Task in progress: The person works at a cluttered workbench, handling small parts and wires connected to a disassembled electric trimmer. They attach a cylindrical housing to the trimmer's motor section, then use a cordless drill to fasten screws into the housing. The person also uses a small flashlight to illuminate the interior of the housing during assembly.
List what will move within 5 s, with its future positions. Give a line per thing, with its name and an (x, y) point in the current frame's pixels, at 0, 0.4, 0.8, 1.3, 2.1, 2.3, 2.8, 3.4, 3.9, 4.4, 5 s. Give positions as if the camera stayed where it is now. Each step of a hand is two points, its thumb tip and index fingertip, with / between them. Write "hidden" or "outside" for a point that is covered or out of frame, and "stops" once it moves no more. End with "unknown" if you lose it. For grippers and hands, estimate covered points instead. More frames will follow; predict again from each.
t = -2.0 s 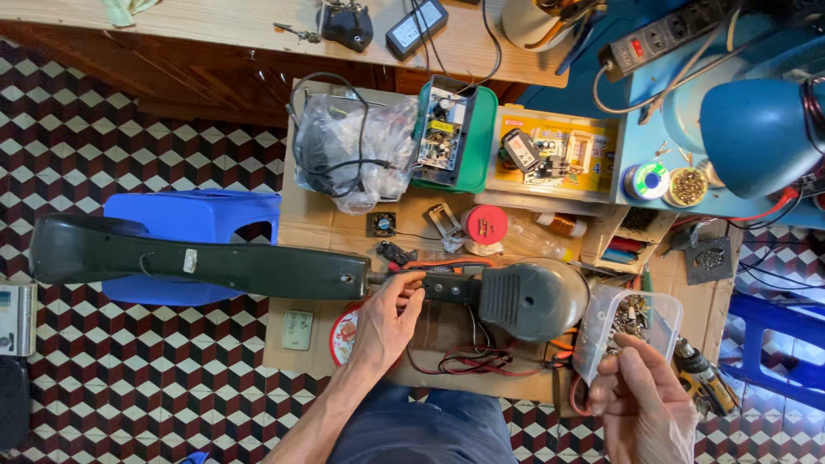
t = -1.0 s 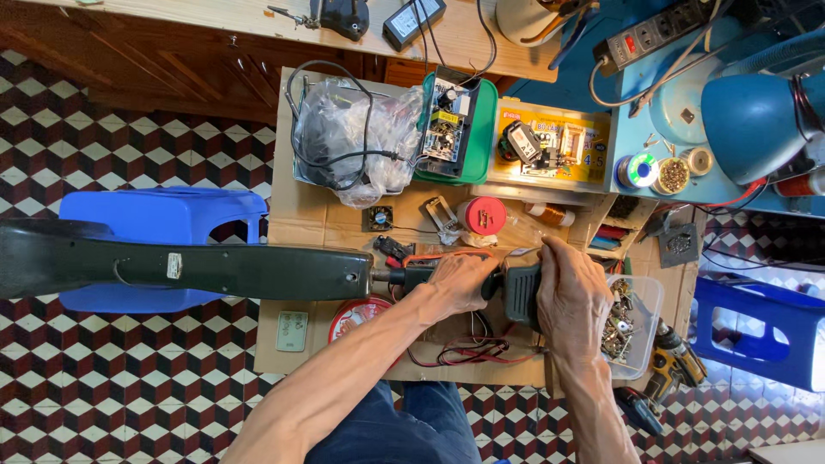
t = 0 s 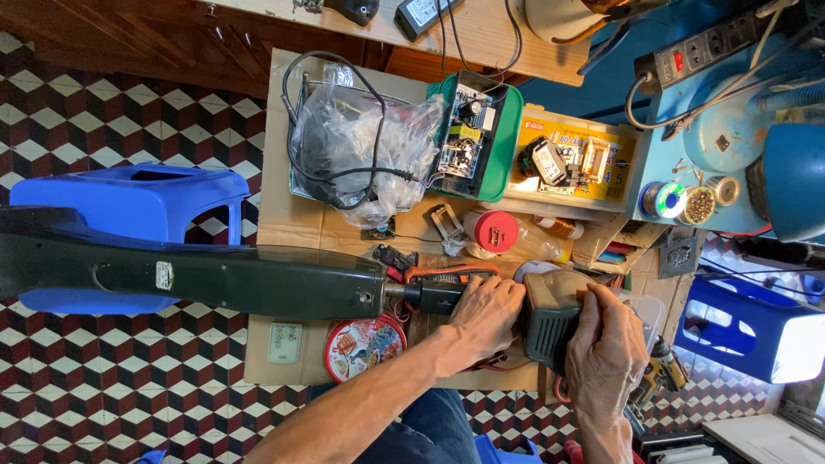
gray cylindrical vented motor housing: (559, 318) (562, 314) (564, 319) (548, 301) (551, 300) (556, 300) (602, 333) (598, 342) (594, 331) (567, 330) (557, 309)
left hand: (510, 330)/(516, 299) (520, 351)/(519, 273) (515, 341)/(522, 274) (515, 315)/(534, 278) (544, 340)/(551, 300) (536, 341)/(545, 274) (583, 377)/(624, 301) (574, 372)/(607, 316) (488, 317)/(496, 312) (521, 299)/(527, 295) (520, 297)/(529, 296)
right hand: (589, 295)/(595, 285) (598, 298)/(601, 284) (609, 299)/(604, 286) (601, 357)/(592, 343) (523, 310)/(520, 300) (551, 320)/(550, 308) (582, 324)/(571, 304) (578, 324)/(567, 305) (657, 360)/(681, 324) (562, 380)/(578, 295) (566, 358)/(570, 268)

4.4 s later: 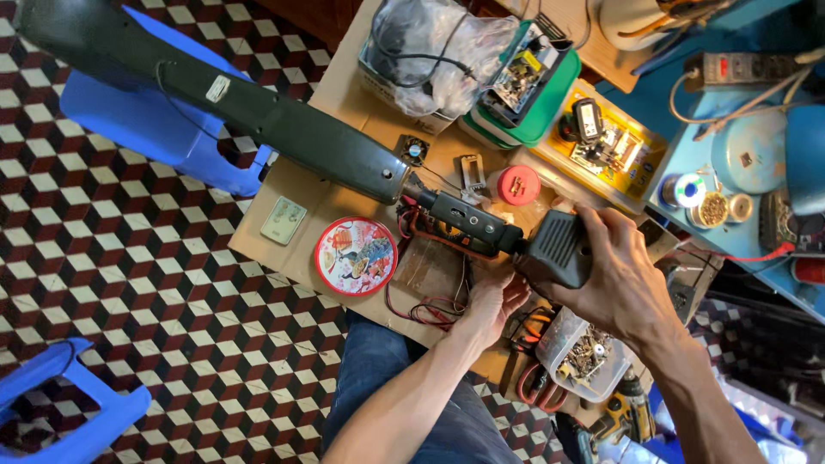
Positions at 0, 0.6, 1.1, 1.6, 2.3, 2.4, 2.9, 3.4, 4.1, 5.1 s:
gray cylindrical vented motor housing: (559, 250) (554, 244) (557, 249) (560, 249) (562, 257) (562, 260) (558, 255) (559, 245) (554, 245) (565, 288)
left hand: (512, 271)/(518, 272) (514, 259)/(522, 266) (528, 270)/(533, 270) (526, 268)/(532, 266) (529, 266)/(536, 268) (524, 267)/(537, 269) (528, 241)/(533, 233) (521, 263)/(534, 264) (522, 248)/(530, 259) (548, 226)/(553, 245)
right hand: (539, 290)/(585, 203) (547, 283)/(583, 194) (539, 276)/(559, 195) (532, 275)/(563, 198) (531, 282)/(566, 204) (531, 283)/(570, 206) (529, 286)/(567, 218) (509, 261)/(594, 218) (498, 251)/(580, 221) (522, 305)/(521, 292)

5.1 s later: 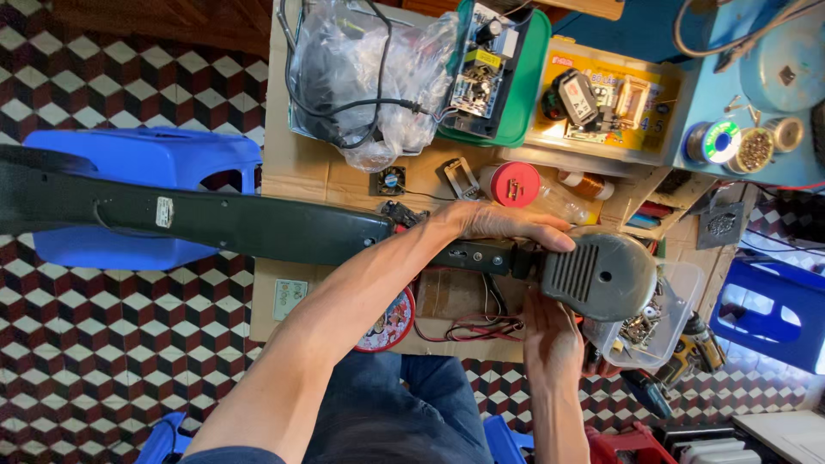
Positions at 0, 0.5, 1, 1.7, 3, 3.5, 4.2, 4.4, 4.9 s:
gray cylindrical vented motor housing: (598, 275) (598, 269) (573, 263) (575, 260) (593, 275) (581, 276) (607, 286) (599, 280) (607, 242)
left hand: (563, 244)/(572, 234) (587, 254)/(593, 220) (589, 343)/(646, 259) (577, 322)/(626, 241) (473, 227)/(442, 228) (473, 222)/(476, 219) (474, 223)/(487, 223) (459, 225)/(486, 225) (491, 223)/(502, 227)
right hand: (557, 302)/(552, 284) (545, 290)/(561, 277) (529, 263)/(537, 255) (541, 270)/(538, 261) (621, 283)/(645, 245) (611, 283)/(633, 241) (651, 293)/(635, 245) (640, 287)/(631, 242) (644, 241)/(624, 215)

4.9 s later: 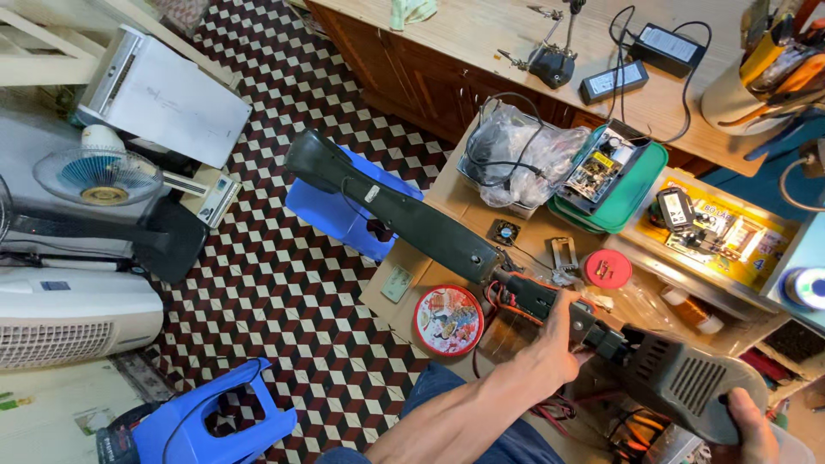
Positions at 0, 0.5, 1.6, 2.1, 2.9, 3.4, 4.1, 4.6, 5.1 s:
long dark green appliance body with motor: (415, 223) (420, 219) (440, 234) (443, 229) (432, 224) stops
gray cylindrical vented motor housing: (696, 387) (684, 386) (691, 393) (664, 379) (696, 385) (683, 389) (683, 389) (683, 389) (672, 379)
small black flashlight with white XB A4 label: (673, 209) (673, 209) (673, 209) (673, 209) (673, 209) (680, 219) (695, 240) outside outside
left hand: (575, 294)/(584, 308) (577, 294)/(586, 309) (611, 378)/(644, 333) (607, 368)/(650, 329) (651, 412)/(706, 322) (661, 243)/(704, 217) (716, 270)/(717, 225) outside (654, 405)/(690, 323)
right hand: (737, 396)/(725, 368) (730, 399)/(707, 377) (783, 420)/(756, 385) (667, 419)/(780, 377) (679, 415)/(799, 393) outside outside outside (792, 455)/outside

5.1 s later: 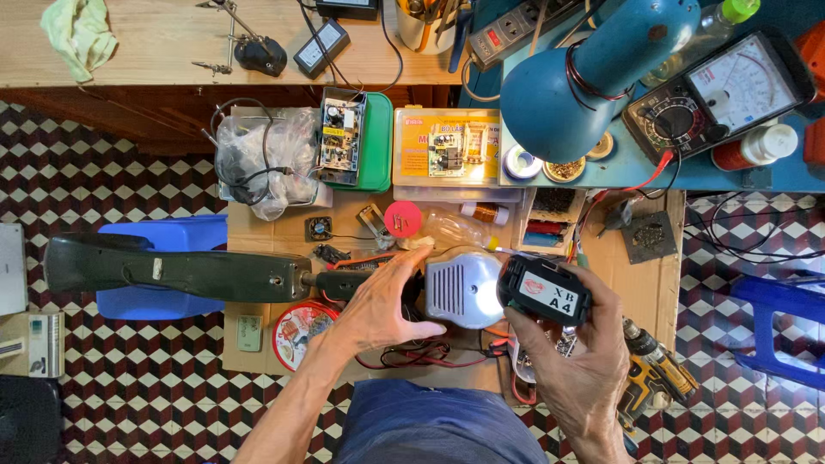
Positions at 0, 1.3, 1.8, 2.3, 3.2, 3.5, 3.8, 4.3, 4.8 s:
small black flashlight with white XB A4 label: (545, 293) (530, 327) (535, 316) (541, 314) (538, 309) (540, 308) (532, 309) (490, 344) (456, 398)
right hand: (512, 320)/(566, 269) (493, 342)/(560, 302) (493, 329)/(562, 291) (502, 331)/(569, 294) (504, 330)/(564, 289) (505, 330)/(565, 292) (499, 334)/(558, 293) (463, 373)/(504, 325) (430, 418)/(466, 386)

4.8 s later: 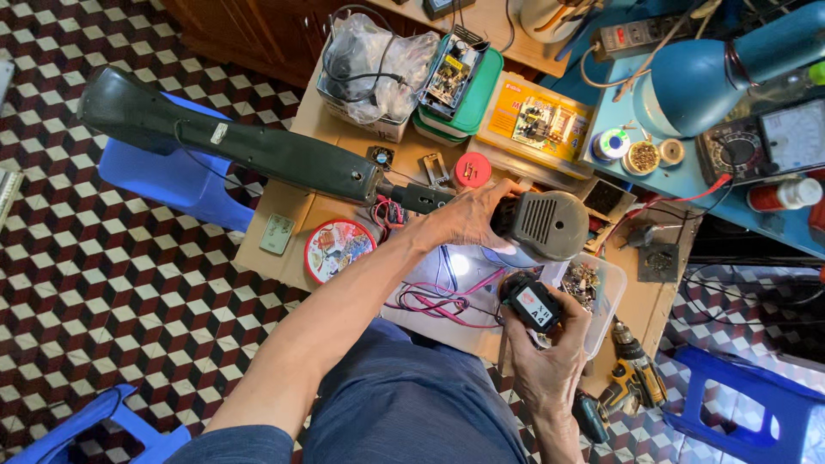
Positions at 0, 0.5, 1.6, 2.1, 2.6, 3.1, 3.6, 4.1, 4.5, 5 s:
gray cylindrical vented motor housing: (547, 224) (547, 223) (549, 225) (547, 218) (521, 219) stops
small black flashlight with white XB A4 label: (532, 304) (547, 319) (572, 295) (574, 260) (583, 189) (551, 157) (554, 164) (556, 168) (558, 169) (622, 195)
left hand: (512, 252)/(521, 193) (519, 254)/(522, 189) (514, 251)/(524, 189) (515, 247)/(529, 181) (468, 231)/(465, 246) (472, 217)/(468, 216) (473, 217)/(479, 216) (476, 216)/(480, 219) (495, 189)/(478, 218) (515, 202)/(504, 202)
right hand: (506, 316)/(551, 292) (515, 325)/(573, 312) (541, 302)/(602, 295) (540, 270)/(599, 256) (551, 203)/(610, 184) (524, 169)/(574, 149) (528, 174)/(575, 154) (534, 175)/(578, 162) (537, 174)/(579, 162) (598, 201)/(650, 191)

